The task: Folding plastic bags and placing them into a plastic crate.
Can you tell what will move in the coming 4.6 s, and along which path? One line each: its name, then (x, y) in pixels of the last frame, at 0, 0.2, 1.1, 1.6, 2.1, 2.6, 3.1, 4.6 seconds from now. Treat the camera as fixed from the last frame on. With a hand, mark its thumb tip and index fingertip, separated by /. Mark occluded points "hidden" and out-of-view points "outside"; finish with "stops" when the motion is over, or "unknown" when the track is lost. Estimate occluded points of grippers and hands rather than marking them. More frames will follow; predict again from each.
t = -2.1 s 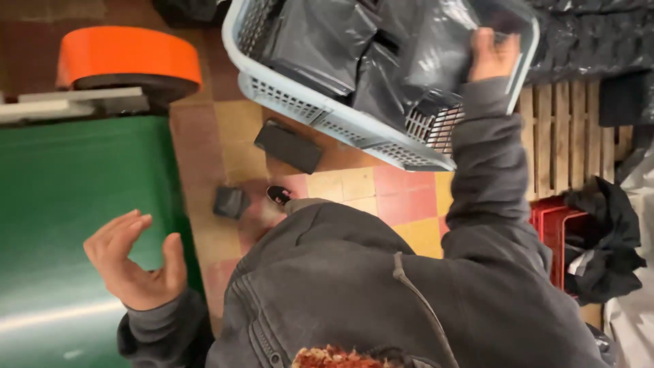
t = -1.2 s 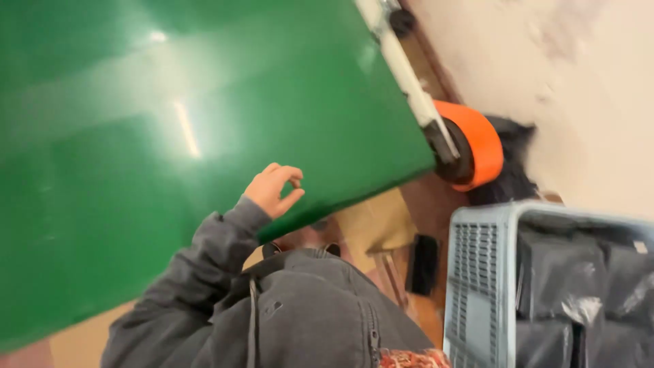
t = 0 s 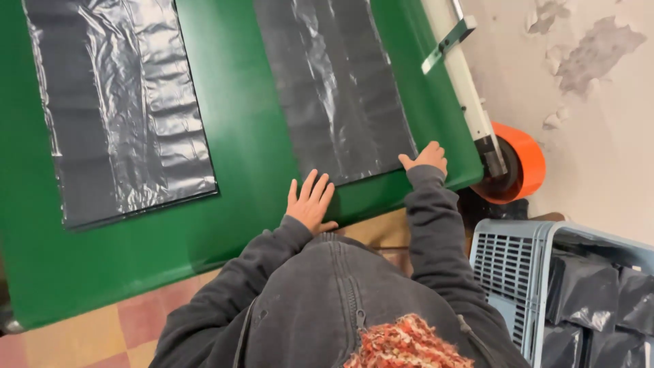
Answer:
black plastic bag: (332, 84) (337, 103) (333, 149) (326, 128) (331, 125) (337, 142) (363, 149) (354, 145)
black plastic bag: (123, 107) (123, 107) (123, 107) (123, 107) (123, 107) (123, 107) (123, 107) (8, 164)
left hand: (333, 225)/(330, 184) (334, 226)/(329, 185) (279, 175)/(275, 169) (252, 87)/(240, 83) (266, 119)/(300, 116) (304, 186)/(288, 162) (340, 135)/(339, 149) (135, 260)/(129, 249)
right hand: (401, 154)/(434, 141) (403, 160)/(427, 155) (457, 139)/(415, 151) (351, 66)/(363, 34) (361, 88)/(361, 81) (383, 152)/(377, 145) (373, 180)/(372, 174) (249, 218)/(247, 211)

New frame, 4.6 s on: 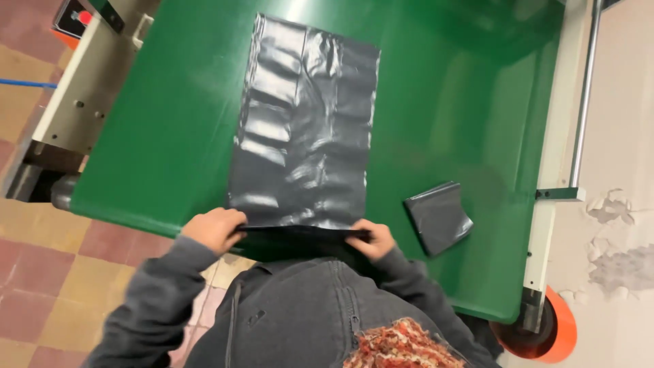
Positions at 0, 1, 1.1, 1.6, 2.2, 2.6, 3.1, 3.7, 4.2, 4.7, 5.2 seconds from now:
black plastic bag: (438, 218) (438, 218) (438, 218) (438, 218) (438, 218) (438, 218) (449, 196) (435, 208) (468, 308) outside outside
black plastic bag: (305, 133) (315, 84) (311, 80) (319, 119) (344, 158) (374, 157) (539, 214) (526, 230) outside outside outside
left hand: (245, 233)/(245, 221) (302, 75)/(288, 72) (281, 75)/(294, 90) (269, 151)/(254, 121) (309, 137)/(306, 160) (342, 141)/(328, 134) (465, 174)/(456, 171) (460, 196)/(450, 180) (607, 364)/(633, 360) (516, 364)/(526, 355) (484, 326)/(489, 315)
right hand: (350, 237)/(351, 231) (359, 70)/(366, 60) (362, 71)/(367, 56) (363, 157)/(356, 147) (349, 187)/(347, 177) (362, 172)/(359, 173) (496, 207)/(525, 207) (480, 223)/(507, 217) outside/(578, 367) outside outside

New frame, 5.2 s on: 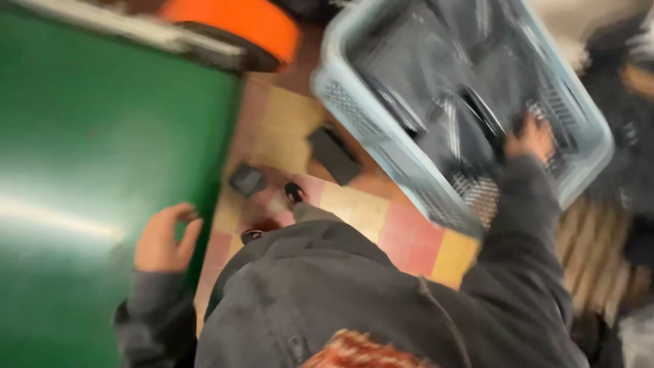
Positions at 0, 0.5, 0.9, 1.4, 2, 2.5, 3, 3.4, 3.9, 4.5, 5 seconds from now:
black plastic bag: hidden outside outside outside outside outside outside (13, 207) (69, 185) (128, 130) (116, 142)
left hand: (196, 220)/(186, 206) (167, 221)/(157, 214) (178, 227)/(147, 216) (189, 227)/(137, 215) (77, 310)/(68, 301) outside outside (8, 240)/(5, 221) (148, 218)/(144, 207) (99, 153)/(79, 155) (118, 338)/(61, 352)
right hand: (508, 129)/(532, 105) (396, 66)/(405, 46) (165, 78)/(160, 44) (203, 88)/(212, 53) (203, 97)/(212, 113) outside outside (131, 123)/(114, 129) (166, 192)/(126, 197) (200, 112)/(193, 104) (63, 326)/(46, 315)

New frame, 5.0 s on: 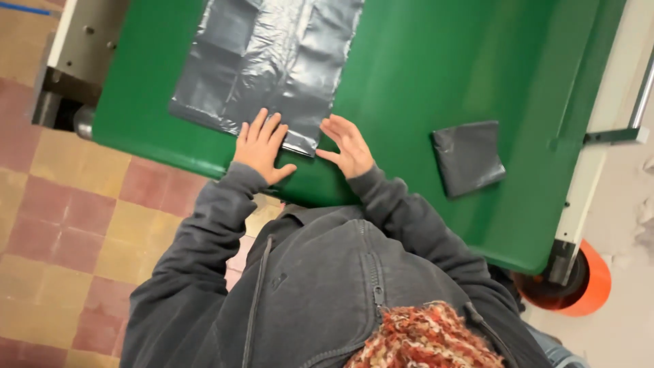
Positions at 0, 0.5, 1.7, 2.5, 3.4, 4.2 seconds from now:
black plastic bag: (271, 66) (286, 70) (333, 36) (319, 81) (349, 111) (478, 152)
left hand: (293, 168)/(283, 125) (271, 155)/(273, 146) (325, 4)/(328, 12) (271, 114)/(276, 102) (340, 93)/(328, 80) (474, 138)/(469, 115)
right hand: (346, 139)/(335, 118) (323, 155)/(323, 148) outside (362, 118)/(358, 103) (353, 139)/(356, 135) (496, 164)/(525, 159)

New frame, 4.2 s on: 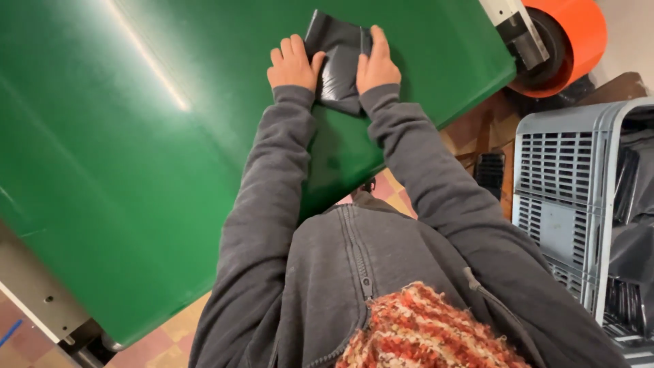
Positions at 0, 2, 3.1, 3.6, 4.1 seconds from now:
black plastic bag: hidden (184, 12) (313, 100) (307, 136) (314, 54)
left hand: (322, 53)/(296, 40) (344, 188)/(339, 178) (344, 197)/(323, 167) (293, 222)/(292, 214) (223, 18)/(211, 19)

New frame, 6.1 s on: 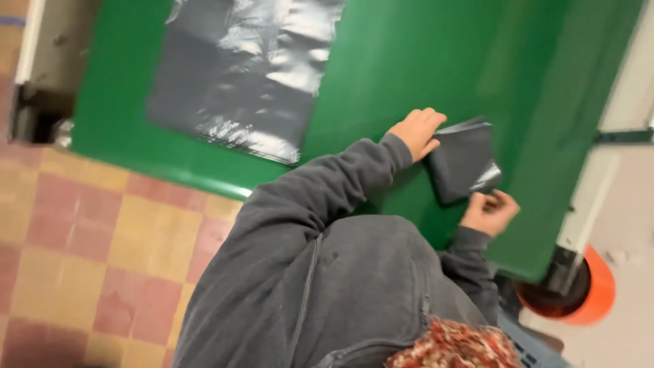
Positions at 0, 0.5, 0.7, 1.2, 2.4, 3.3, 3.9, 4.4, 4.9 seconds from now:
black plastic bag: (463, 160) (449, 162) (449, 162) (449, 162) (449, 162) (449, 162) (457, 152) (438, 166) (488, 344)
black plastic bag: (245, 74) (224, 66) (225, 62) (286, 71) (297, 65) (325, 101) (478, 149) (459, 167) (540, 364)
left hand: (429, 141)/(429, 118) (242, 153)/(236, 125) (245, 137)/(239, 117) (223, 123)/(224, 114) (225, 34)/(226, 19) (308, 83)/(289, 82) (467, 120)/(460, 108) (455, 149)/(458, 135) (513, 260)/(533, 244)
right hand: (473, 191)/(488, 188) (259, 164)/(256, 124) (253, 136)/(253, 120) (354, 144)/(356, 140) (354, 99)/(348, 89) (339, 116)/(337, 119) (497, 163)/(529, 164) (473, 174)/(511, 150) outside

